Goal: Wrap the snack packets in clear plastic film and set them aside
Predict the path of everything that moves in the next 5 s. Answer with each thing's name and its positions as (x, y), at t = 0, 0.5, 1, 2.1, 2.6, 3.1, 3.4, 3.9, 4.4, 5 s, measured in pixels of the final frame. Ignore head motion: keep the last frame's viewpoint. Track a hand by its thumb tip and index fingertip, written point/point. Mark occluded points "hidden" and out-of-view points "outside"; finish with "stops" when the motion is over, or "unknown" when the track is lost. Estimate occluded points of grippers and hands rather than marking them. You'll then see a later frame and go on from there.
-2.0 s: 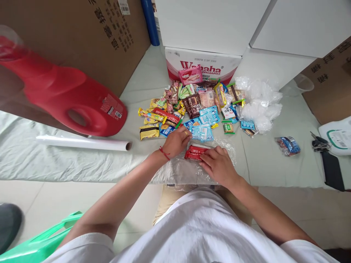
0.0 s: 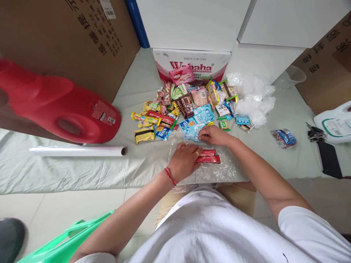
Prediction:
red snack packets: (207, 156) (207, 155) (199, 154) (204, 160) (198, 155) stops
clear plastic film sheet: (207, 165) (208, 166) (201, 166) (202, 170) (197, 165) (200, 164) (197, 165) (196, 165) (209, 154) (201, 163)
left hand: (201, 163)/(203, 152) (203, 161)/(203, 149) (189, 156)/(192, 149) (197, 160)/(207, 156) (164, 166)/(172, 165) (192, 167)/(186, 153) (179, 164)/(176, 166) (157, 169)/(155, 175) (218, 166)/(221, 160) (191, 174)/(196, 159)
right hand: (200, 138)/(199, 141) (204, 142)/(202, 144) (206, 162)/(195, 155) (205, 165)/(193, 161) (206, 165)/(192, 160) (204, 166)/(192, 160) (206, 164)/(192, 160) (205, 164)/(191, 160) (203, 164)/(197, 159) unknown

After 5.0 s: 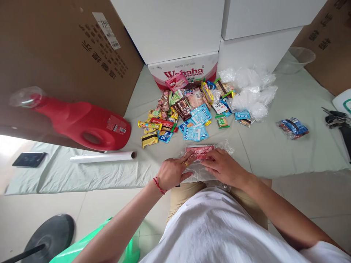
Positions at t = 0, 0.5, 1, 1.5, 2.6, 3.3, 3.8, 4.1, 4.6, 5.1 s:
clear plastic film sheet: (201, 161) (204, 162) (202, 160) (203, 156) (203, 153) (204, 154) (210, 153) (205, 153) (211, 153) (207, 152)
left hand: (191, 172)/(195, 157) (185, 171)/(196, 157) (185, 167)/(196, 157) (189, 152)/(193, 153) (176, 156)/(179, 157) (174, 158)/(176, 161) (186, 155)/(190, 151) (200, 159)/(197, 149) (199, 160)/(205, 149) (202, 163)/(209, 150)

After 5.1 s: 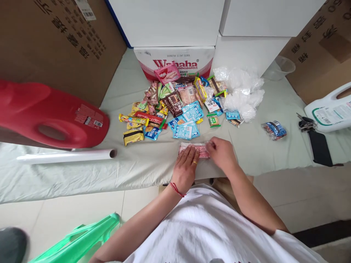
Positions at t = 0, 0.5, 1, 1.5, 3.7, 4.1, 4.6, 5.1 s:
red snack packets: (196, 150) (195, 149) (196, 149) (189, 138) (270, 97) stops
clear plastic film sheet: (196, 150) (195, 148) (196, 149) (190, 138) (270, 97) stops
wrapped blue snack bundle: (274, 130) (274, 130) (274, 130) (274, 130) (272, 112) stops
clear plastic film sheet: hidden hidden hidden hidden (244, 113) (244, 113) (251, 124) (224, 141)
left hand: (192, 162)/(201, 149) (198, 167)/(197, 150) (190, 156)/(197, 148) (193, 139)/(194, 133) unknown
right hand: (207, 144)/(208, 149) (198, 167)/(192, 146) (226, 153)/(222, 147) (220, 140)/(211, 129) (271, 114)/(274, 104) (253, 111)/(255, 114) (254, 129)/(256, 132) (263, 136)/(264, 140)

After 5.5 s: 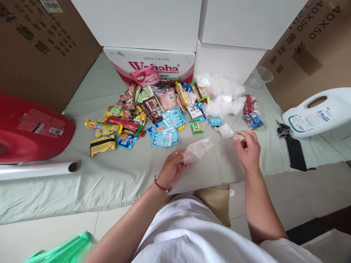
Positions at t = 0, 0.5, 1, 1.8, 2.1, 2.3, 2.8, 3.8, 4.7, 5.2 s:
clear plastic film sheet: (197, 150) (195, 162) (194, 157) (190, 162) (188, 165) (192, 165) (182, 165) (171, 172) (171, 162) (180, 169)
left hand: (187, 157)/(184, 158) (177, 153)/(177, 157) (189, 167)/(185, 170) (155, 161)/(155, 165) (151, 164)/(148, 169) (156, 167)/(155, 171) (162, 176)/(159, 183) (132, 168)/(125, 166) (142, 205)/(157, 199) (159, 195)/(164, 169)
right hand: (230, 139)/(231, 136) (208, 155)/(207, 158) (202, 158)/(202, 159) (219, 156)/(221, 159) (218, 158)/(220, 161) (218, 157)/(218, 158) (176, 175)/(174, 168) (193, 157)/(199, 158) (196, 136)/(198, 136) (210, 169)/(209, 175)

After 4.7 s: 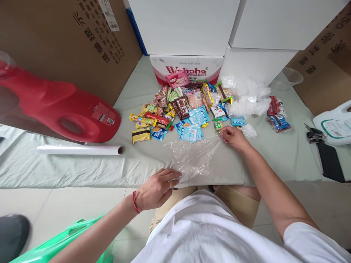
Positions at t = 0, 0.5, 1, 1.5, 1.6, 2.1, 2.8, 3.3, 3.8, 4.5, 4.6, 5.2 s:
clear plastic film sheet: (195, 155) (202, 161) (203, 164) (204, 161) (200, 160) (194, 162) (188, 160) stops
light blue snack packet: (190, 134) (190, 134) (190, 134) (190, 134) (190, 134) (190, 134) (194, 133) (197, 133) (210, 117) (194, 157) stops
light blue snack packet: hidden hidden hidden hidden hidden hidden hidden (183, 124) (183, 124) (183, 124) (183, 124) (191, 129)
left hand: (172, 188)/(184, 185) (184, 182)/(188, 161) (183, 183)/(187, 155) (184, 185)/(183, 153) (184, 182)/(182, 151) (177, 153)/(176, 146) (187, 168)/(182, 154) (187, 166)/(182, 151) (184, 160)/(181, 147) (177, 159)/(177, 145) (175, 159)/(176, 146) (176, 166)/(174, 149)
right hand: (221, 133)/(221, 133) (233, 165)/(231, 171) (220, 159)/(219, 146) (230, 147)/(226, 141) (207, 166)/(198, 162) (181, 208)/(171, 194) (187, 136)/(186, 126) (196, 131)/(203, 128) (204, 123)/(203, 123) (195, 156)/(192, 153) (197, 156)/(193, 150) (199, 133)/(197, 123)

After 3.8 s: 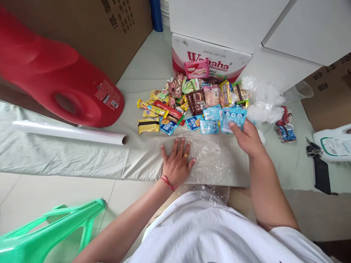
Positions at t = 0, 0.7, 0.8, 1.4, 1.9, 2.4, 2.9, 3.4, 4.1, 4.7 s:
light blue snack packet: (233, 120) (204, 157) (204, 157) (203, 159) (203, 159) (203, 159) (203, 159) (203, 159) (200, 156) (200, 156)
light blue snack packet: (209, 126) (209, 126) (209, 126) (207, 128) (213, 143) (202, 156) stops
blue snack packet: (212, 113) (212, 113) (212, 113) (212, 113) (212, 113) (210, 117) (220, 120) (204, 160) (202, 154) (202, 155)
left hand: (194, 159)/(190, 144) (186, 157)/(187, 143) (184, 157)/(186, 143) (184, 164)/(183, 146) unknown
right hand: (226, 125)/(222, 125) (205, 157)/(201, 152) (206, 156)/(202, 149) (210, 133)/(209, 121) (216, 131)/(213, 132) (213, 129)/(203, 123) (216, 126)/(213, 121) (196, 161)/(189, 148) (200, 168)/(193, 157) (200, 168)/(193, 157)

